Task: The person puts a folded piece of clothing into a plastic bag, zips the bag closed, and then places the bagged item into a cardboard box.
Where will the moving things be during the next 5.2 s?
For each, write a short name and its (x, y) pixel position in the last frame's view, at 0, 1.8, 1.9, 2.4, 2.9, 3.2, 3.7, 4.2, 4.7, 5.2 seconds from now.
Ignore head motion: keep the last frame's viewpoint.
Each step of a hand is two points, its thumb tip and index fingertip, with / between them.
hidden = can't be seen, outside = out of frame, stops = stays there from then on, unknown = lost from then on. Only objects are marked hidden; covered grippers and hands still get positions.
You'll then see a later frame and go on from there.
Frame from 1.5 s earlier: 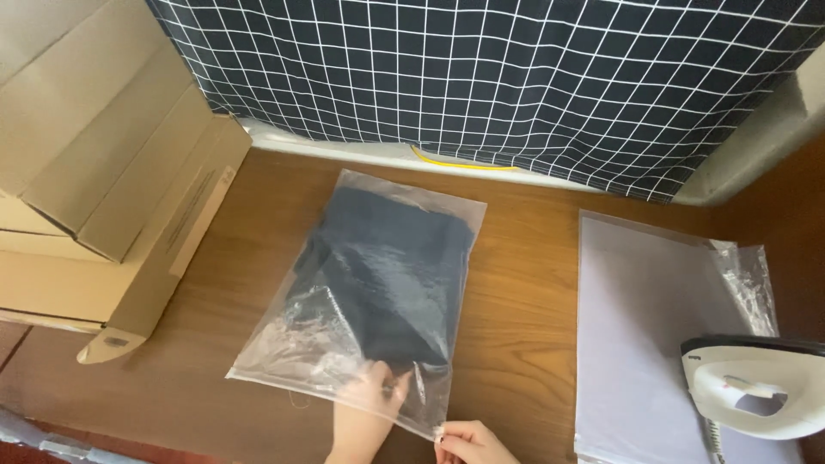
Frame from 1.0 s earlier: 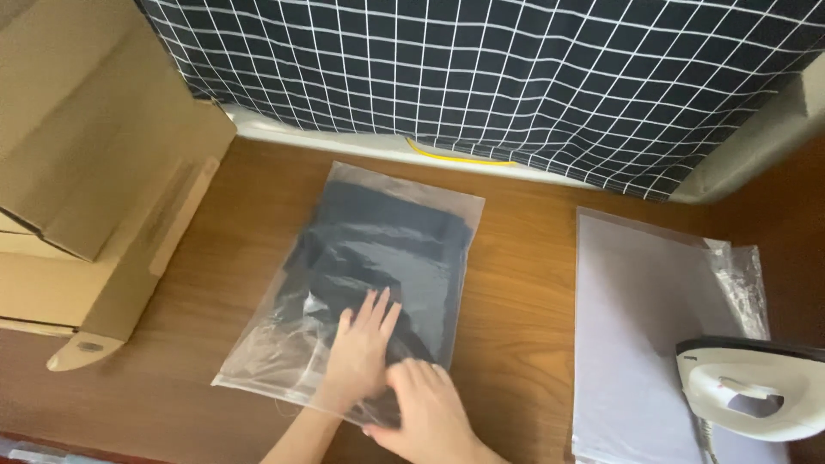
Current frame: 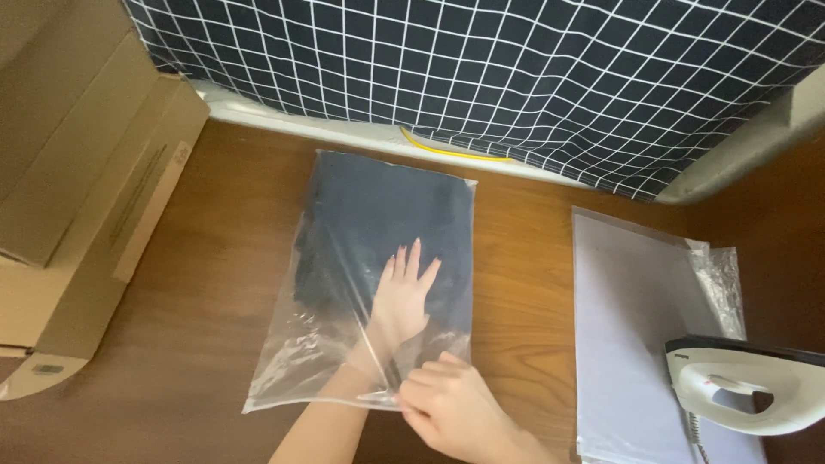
left hand: (417, 308)/(438, 261) (286, 314)/(277, 319) (319, 261)/(308, 252) (359, 220)/(346, 189) (377, 189)/(376, 168) (367, 189)/(355, 166) (364, 269)/(359, 233) (340, 295)/(317, 253) (317, 335)/(290, 294) (292, 379)/(267, 334)
right hand: (404, 395)/(423, 410) (425, 241)/(440, 212) (401, 217)/(416, 187) (412, 216)/(435, 189) (398, 187)/(412, 164) (424, 191)/(445, 171) (390, 269)/(408, 234) (415, 294)/(435, 259) (425, 319)/(450, 281) (439, 383)/(466, 338)

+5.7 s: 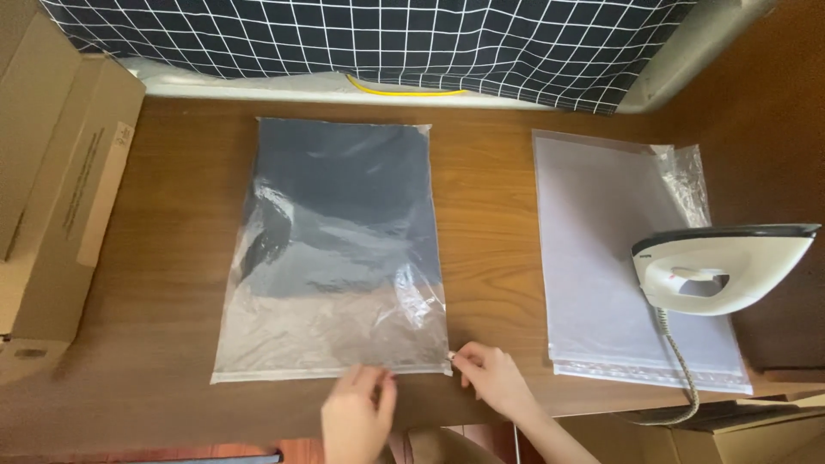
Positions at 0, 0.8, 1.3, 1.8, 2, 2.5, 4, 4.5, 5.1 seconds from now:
left hand: (385, 379)/(382, 381) (432, 365)/(438, 383) (438, 371)/(437, 392) (437, 369)/(434, 397) (430, 373)/(432, 394) (431, 373)/(429, 390) (443, 365)/(441, 399) (431, 361)/(430, 390) (440, 363)/(435, 392)
right hand: (452, 357)/(458, 375) (449, 371)/(451, 389) (446, 366)/(454, 388) (441, 359)/(452, 384) (443, 363)/(454, 388) (439, 364)/(452, 387) (448, 362)/(464, 388) (452, 362)/(469, 389) (441, 362)/(459, 387)

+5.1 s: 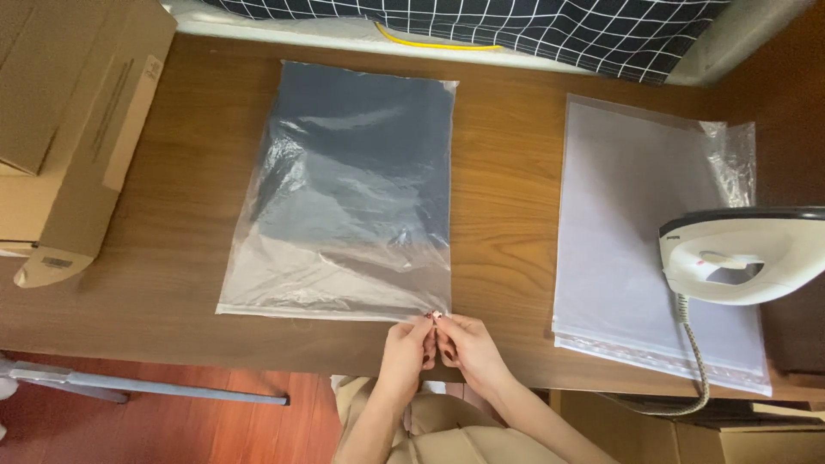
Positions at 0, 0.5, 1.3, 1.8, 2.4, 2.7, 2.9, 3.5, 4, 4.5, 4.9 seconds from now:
clear plastic zip bag: (349, 191) (353, 192) (351, 190) (347, 193) (348, 194) (344, 192) (340, 191) (342, 190) (322, 181) (334, 195) (334, 195)
left hand: (434, 316)/(425, 343) (404, 305)/(401, 332) (369, 308)/(371, 331) (358, 308)/(360, 335) (282, 303)/(285, 326) (239, 302)/(241, 323) (225, 301)/(228, 326) (221, 315)/(224, 333) (219, 223)/(206, 232) (310, 218)/(302, 176) (244, 283)/(229, 241)
right hand: (435, 316)/(450, 342) (438, 313)/(458, 342) (423, 315)/(425, 345) (373, 307)/(384, 335) (376, 309)/(392, 339) (373, 308)/(390, 339) (371, 308)/(389, 339) (387, 299)/(399, 339) (423, 213)/(426, 251) (334, 223)/(349, 183) (422, 279)/(455, 248)

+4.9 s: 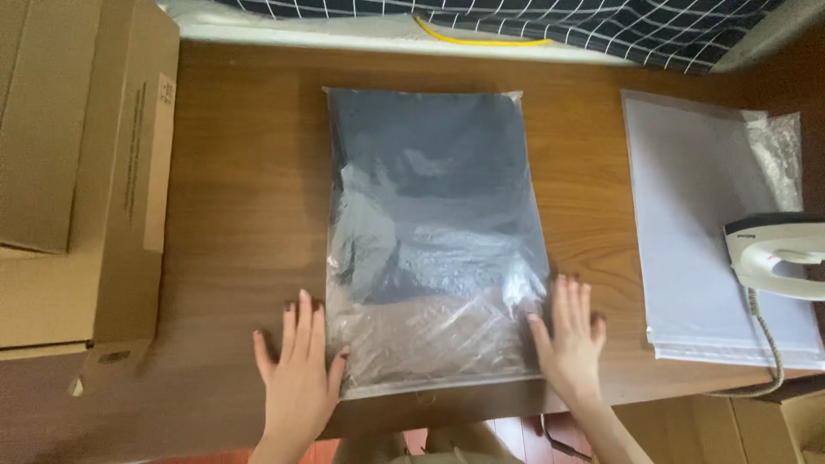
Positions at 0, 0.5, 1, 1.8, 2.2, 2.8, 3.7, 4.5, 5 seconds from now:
clear plastic zip bag: (433, 236) (433, 236) (433, 236) (444, 242) (443, 208) (441, 207) stops
left hand: (346, 347)/(322, 303) (398, 333)/(396, 293) (301, 349)/(328, 314) (319, 332)/(348, 325) (322, 291)/(334, 304) (330, 257)/(328, 287) (368, 249)/(347, 229) (392, 305)/(365, 237) (334, 289)/(356, 256)
right hand: (532, 315)/(561, 277) (477, 301)/(497, 256) (587, 318)/(578, 287) (558, 328)/(544, 309) (571, 287)/(551, 292) (552, 250)/(547, 275) (407, 269)/(409, 226) (510, 274)/(528, 230) (537, 291)/(535, 249)

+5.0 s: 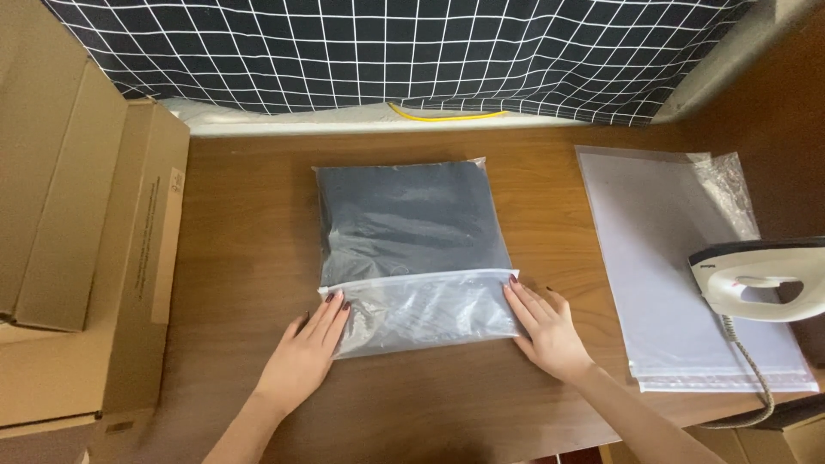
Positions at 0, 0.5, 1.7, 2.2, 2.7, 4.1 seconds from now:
folded dark garment: (411, 253) (418, 243) (418, 329) (422, 332) (417, 327) (308, 247)
clear plastic zip bag: (412, 259) (421, 250) (418, 331) (422, 334) (416, 330) (313, 245)
left hand: (324, 344)/(343, 311) (319, 313)/(330, 298) (319, 260)/(318, 271) (380, 285)/(363, 254) (405, 367)/(374, 325) (379, 313)/(350, 281)
right hand: (515, 330)/(506, 291) (549, 298)/(532, 287) (497, 247)/(505, 243) (444, 274)/(453, 238) (477, 325)/(501, 281) (459, 343)/(464, 299)

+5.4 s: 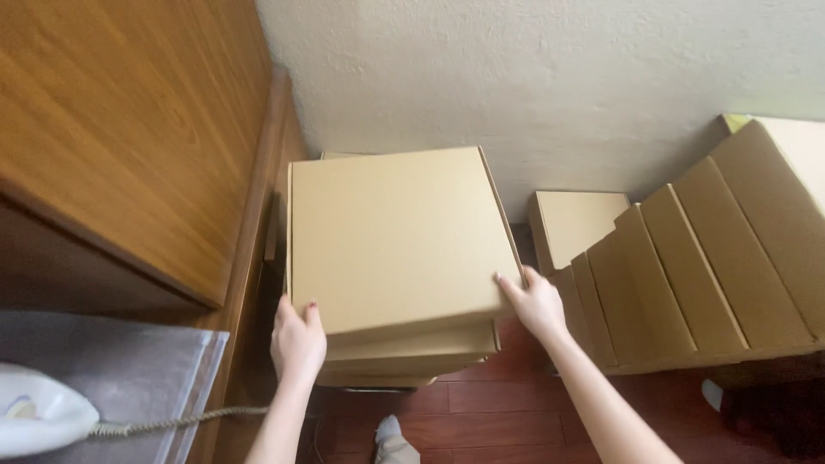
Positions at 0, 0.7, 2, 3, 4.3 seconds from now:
flat brown cardboard box: (394, 242) (345, 354) (419, 418) stops
flat brown cardboard box: (346, 155) (346, 155) (426, 232) (476, 206) (547, 161)
left hand: (311, 300)/(287, 294) (300, 373)/(238, 358) (399, 237)/(369, 245) (406, 181)/(360, 212) (553, 96)/(521, 115)
right hand: (498, 272)/(517, 269) (469, 372)/(483, 323) (509, 235)/(500, 239) (531, 239)/(517, 239) (609, 207)/(594, 175)

